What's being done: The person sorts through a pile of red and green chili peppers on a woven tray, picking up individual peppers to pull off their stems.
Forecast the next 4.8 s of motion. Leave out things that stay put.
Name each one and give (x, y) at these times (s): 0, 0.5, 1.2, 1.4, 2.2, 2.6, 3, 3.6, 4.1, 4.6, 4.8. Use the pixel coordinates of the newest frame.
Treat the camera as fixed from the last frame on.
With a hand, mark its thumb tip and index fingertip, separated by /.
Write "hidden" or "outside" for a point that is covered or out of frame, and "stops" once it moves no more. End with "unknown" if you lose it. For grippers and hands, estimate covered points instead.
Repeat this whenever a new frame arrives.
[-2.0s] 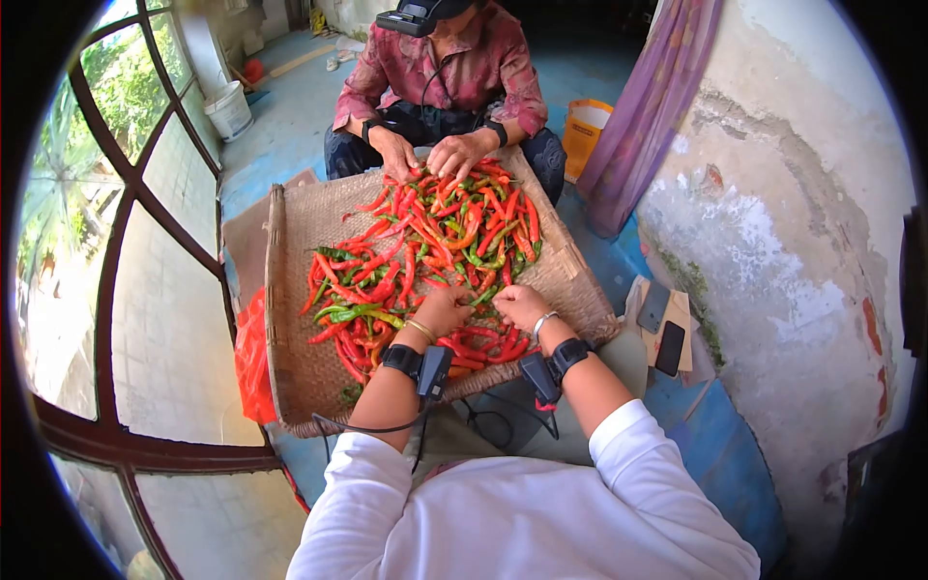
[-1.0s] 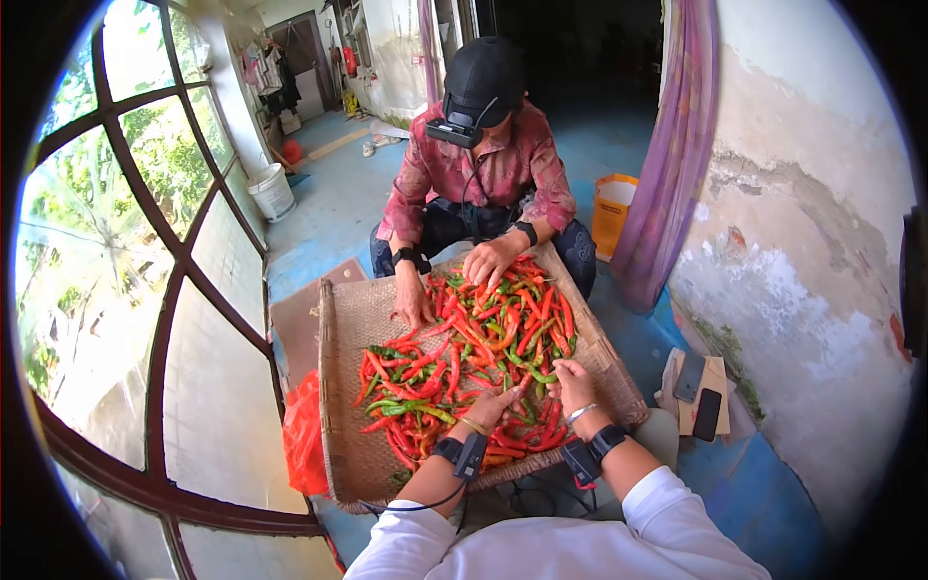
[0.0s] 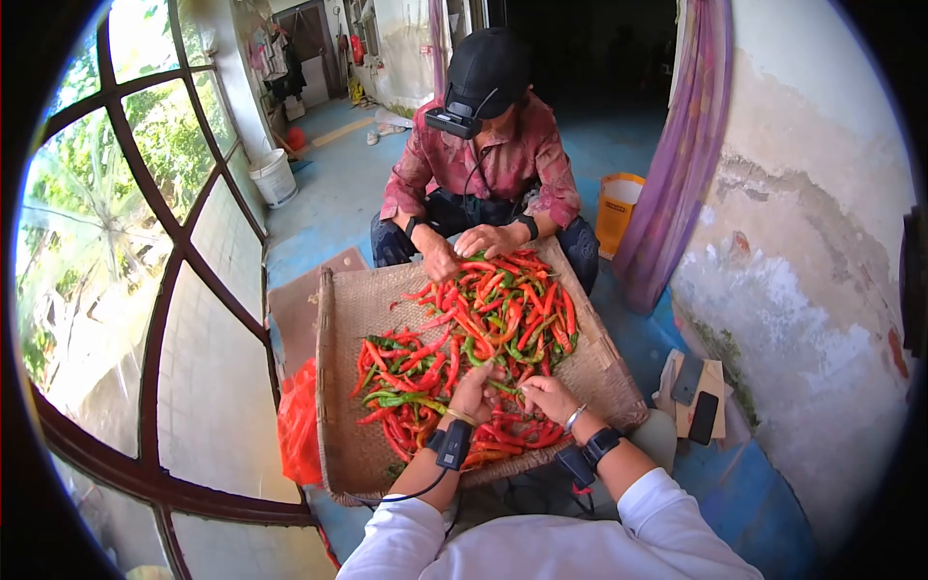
yellow-green chili pepper: (420, 400) (420, 400) (420, 400) (420, 400) (437, 394) (422, 351) (418, 358) stops
orange-red chili pepper: hidden hidden hidden hidden hidden hidden (500, 337) (527, 374) (430, 333) hidden hidden
left hand: (486, 362)/(493, 368) (527, 386)/(530, 375) (525, 395)/(528, 389) (505, 373)/(505, 376) (425, 409)/(418, 388) (417, 359)/(403, 332) (499, 349)/(497, 327) (529, 384)/(531, 374) (428, 336)/(439, 330) (512, 376)/(517, 362) (518, 379)/(521, 368)
right hand: (524, 387)/(518, 392) (535, 375)/(529, 384) (538, 372)/(529, 377) (544, 365)/(535, 373) (531, 377)/(529, 386) (532, 379)/(526, 384) (532, 378)/(528, 383) (535, 372)/(532, 379) (543, 372)/(541, 381) (540, 374)/(537, 382) (537, 376)/(536, 380)

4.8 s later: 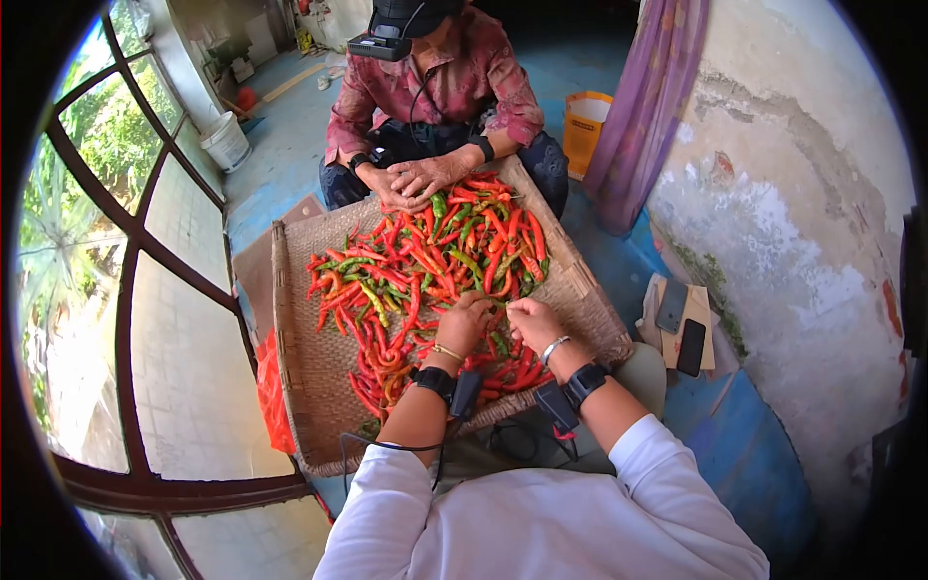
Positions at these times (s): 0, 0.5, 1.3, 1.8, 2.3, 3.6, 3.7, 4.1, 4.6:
left hand: (486, 315)/(488, 303) (509, 328)/(498, 300) (484, 310)/(485, 290) (502, 328)/(506, 314) (499, 327)/(498, 320) (502, 334)/(501, 313) (505, 333)/(501, 315) (494, 317)/(496, 317) (455, 295)/(458, 292)
right hand: (506, 311)/(506, 316) (502, 315)/(504, 319) (513, 311)/(515, 306) (513, 310)/(520, 303) (546, 289)/(530, 302) (510, 316)/(509, 307) (513, 314)/(512, 305) (503, 313)/(498, 322) (501, 310)/(492, 322)

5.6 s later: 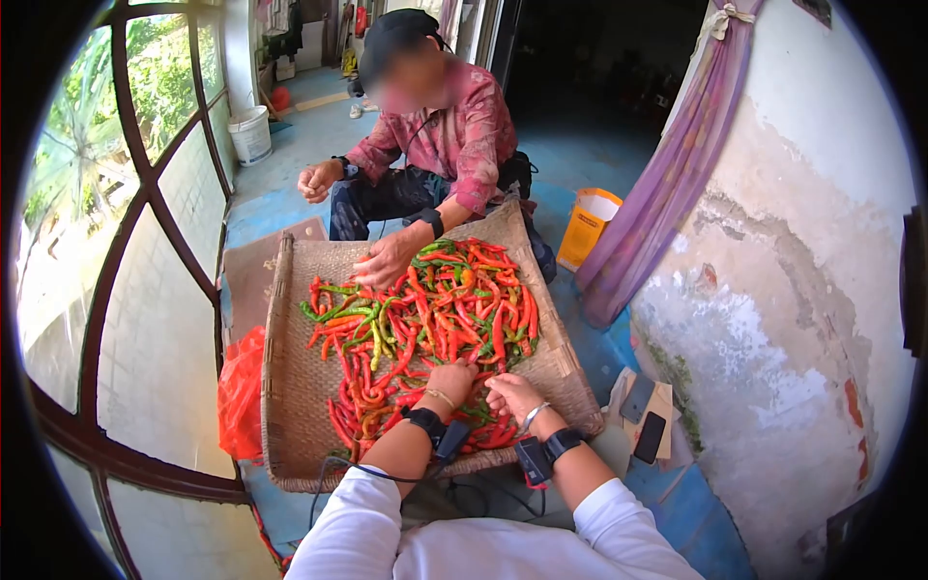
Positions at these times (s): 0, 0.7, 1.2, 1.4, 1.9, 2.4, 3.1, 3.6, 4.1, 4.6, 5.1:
red chili pepper: hidden (497, 385) (475, 326) (356, 309) hidden hidden hidden hidden hidden hidden hidden
curved green chili pepper: hidden hidden hidden hidden hidden (485, 359) (389, 321) (334, 314) hidden hidden hidden
red chili pepper: hidden hidden hidden hidden hidden hidden hidden hidden (438, 339) (476, 364) (486, 373)
left hand: (474, 384)/(469, 372) (487, 388)/(485, 365) (469, 348)/(470, 358) (383, 315)/(397, 306) (467, 378)/(464, 362) (494, 379)/(495, 383) (378, 315)/(403, 312) (450, 364)/(441, 358) (441, 358)/(443, 353) (486, 370)/(487, 375) (469, 362)/(474, 375)
right hand: (491, 381)/(487, 387) (516, 365)/(508, 363) (537, 358)/(518, 360) (529, 357)/(513, 362) (502, 371)/(497, 377) (497, 376)/(495, 376) (507, 365)/(499, 367) (500, 369)/(494, 373) (494, 373)/(490, 376) (485, 382)/(481, 385) (509, 364)/(490, 371)

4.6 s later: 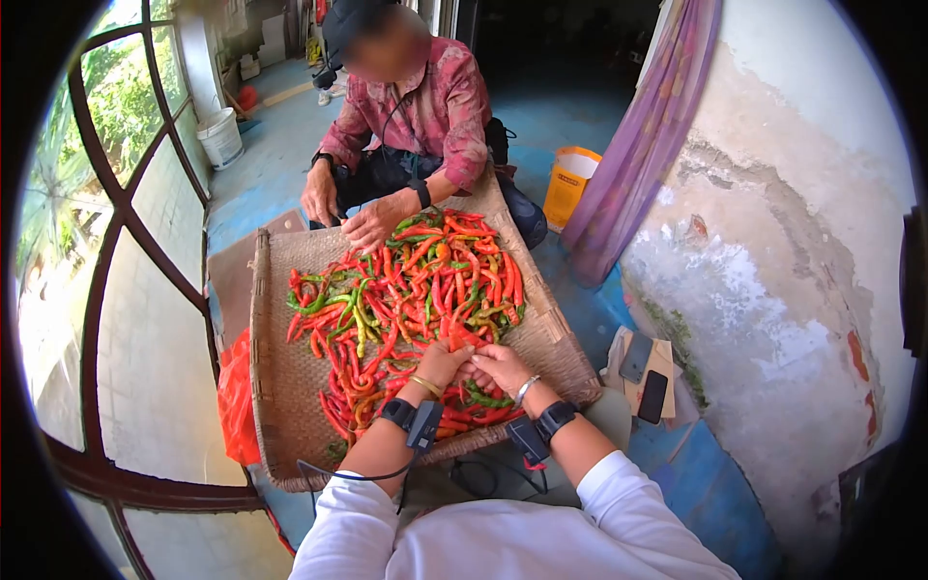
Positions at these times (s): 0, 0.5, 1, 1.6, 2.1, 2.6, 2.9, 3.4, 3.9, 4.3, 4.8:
left hand: (471, 345)/(474, 349) (454, 337)/(460, 351) (416, 311)/(436, 314) (467, 337)/(477, 357) (359, 297)/(375, 291) (466, 353)/(474, 329) (465, 361)/(461, 356) (461, 354)/(459, 352) (417, 306)/(423, 314) (436, 319)/(426, 302) (442, 335)/(437, 331)
right hand: (472, 357)/(469, 360) (494, 336)/(476, 345) (476, 347)/(469, 349) (472, 359)/(472, 366) (476, 347)/(470, 352) (476, 357)/(476, 360) (477, 358)/(479, 359) (478, 354)/(474, 358) (510, 326)/(492, 330) (496, 332)/(485, 338) (485, 341)/(480, 348)

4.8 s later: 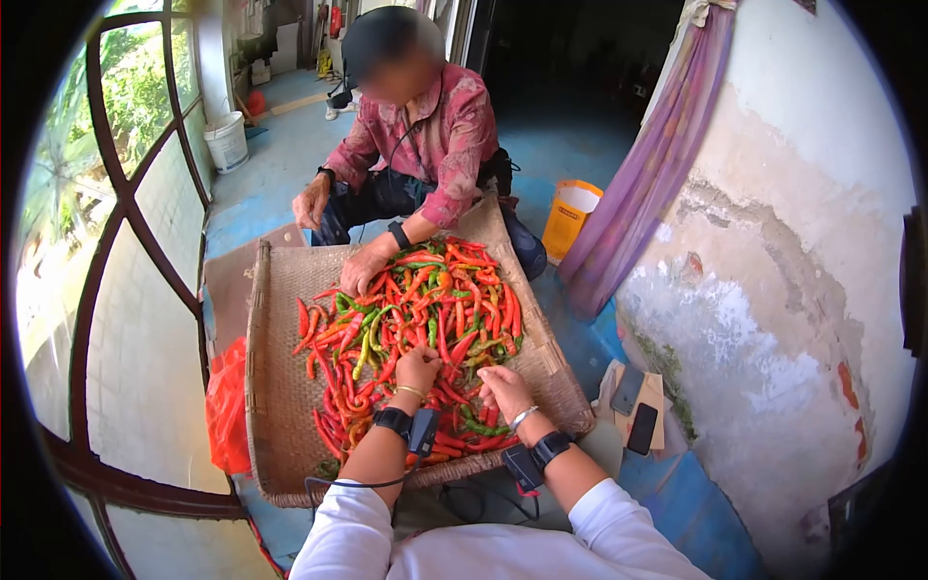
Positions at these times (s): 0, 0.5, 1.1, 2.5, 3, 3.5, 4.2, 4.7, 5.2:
left hand: (440, 361)/(435, 358) (482, 399)/(480, 395) (480, 394)/(479, 386) (465, 370)/(463, 370) (466, 364)/(472, 377) (433, 343)/(428, 370) (442, 368)/(429, 362) (470, 366)/(469, 373) (440, 342)/(438, 341)
right hand: (484, 370)/(478, 376) (506, 359)/(490, 369) (496, 363)/(480, 374) (477, 379)/(475, 383) (468, 389)/(470, 396) (465, 392)/(468, 396) (472, 388)/(474, 395) (470, 390)/(472, 396) (466, 394)/(468, 392)

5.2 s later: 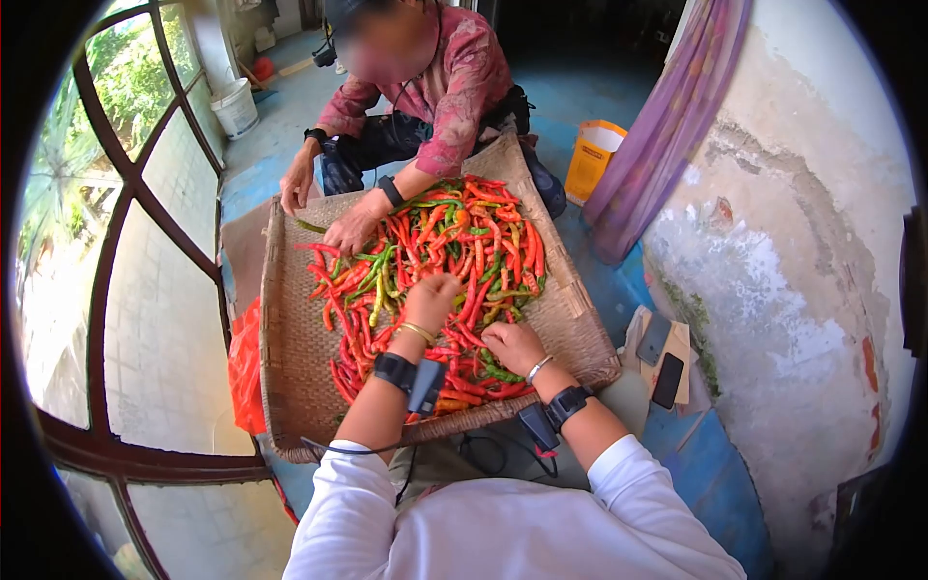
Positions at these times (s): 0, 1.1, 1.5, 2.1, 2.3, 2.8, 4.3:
slender red chili pepper: hidden hidden hidden (419, 296) (456, 307) (338, 273) hidden
left hand: (457, 282)/(456, 281) (498, 356)/(494, 354) (475, 318)/(477, 325) (447, 293)/(453, 304) (481, 306)/(487, 311) (350, 269)/(371, 263) (488, 314)/(490, 313)
right hand: (485, 338)/(487, 336) (510, 309)/(500, 324) (485, 336)/(479, 323) stops

